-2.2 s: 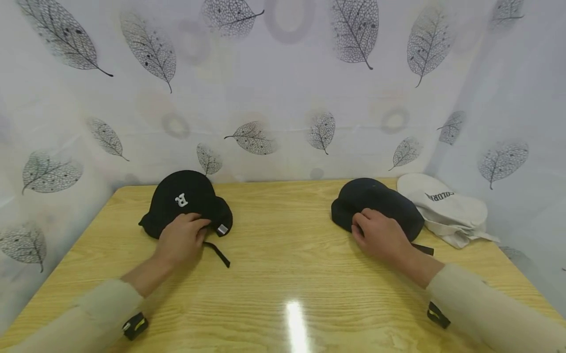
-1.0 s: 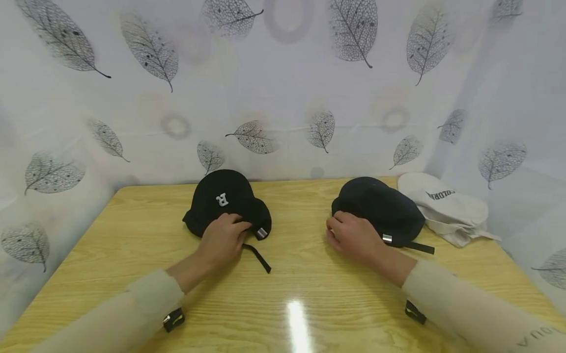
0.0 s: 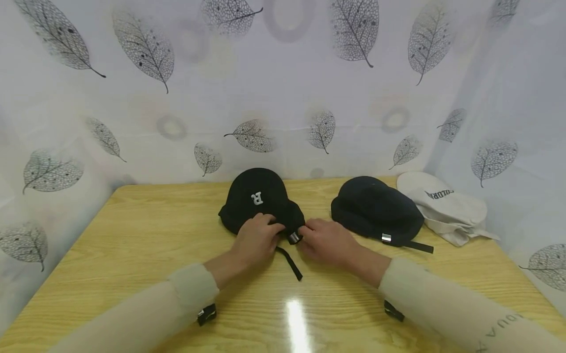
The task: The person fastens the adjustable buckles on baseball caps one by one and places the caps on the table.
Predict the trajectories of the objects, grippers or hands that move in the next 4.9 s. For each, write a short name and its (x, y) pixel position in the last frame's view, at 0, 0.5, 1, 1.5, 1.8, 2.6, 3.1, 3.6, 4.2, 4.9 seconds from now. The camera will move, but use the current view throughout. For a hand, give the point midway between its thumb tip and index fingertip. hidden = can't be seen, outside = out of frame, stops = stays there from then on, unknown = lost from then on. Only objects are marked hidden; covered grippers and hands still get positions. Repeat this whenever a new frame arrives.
left hand: (282, 232) (288, 233) (286, 236) (293, 260) (290, 264) (285, 270) (280, 270) (284, 272) (283, 267) (289, 266)

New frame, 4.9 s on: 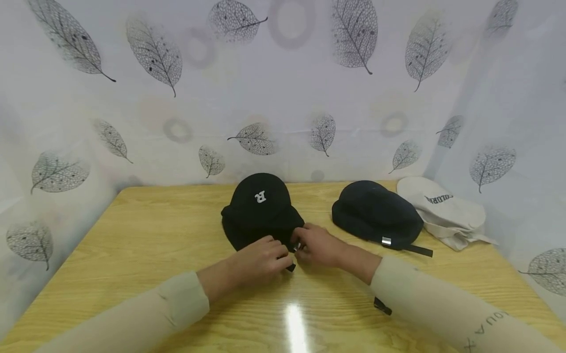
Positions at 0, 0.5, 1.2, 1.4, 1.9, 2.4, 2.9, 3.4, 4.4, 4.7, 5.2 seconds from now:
left hand: (289, 266) (286, 258) (280, 249) (280, 245) (275, 237) (276, 243) (274, 242) (275, 244) stops
right hand: (295, 249) (297, 245) (296, 241) (295, 242) (291, 242) stops

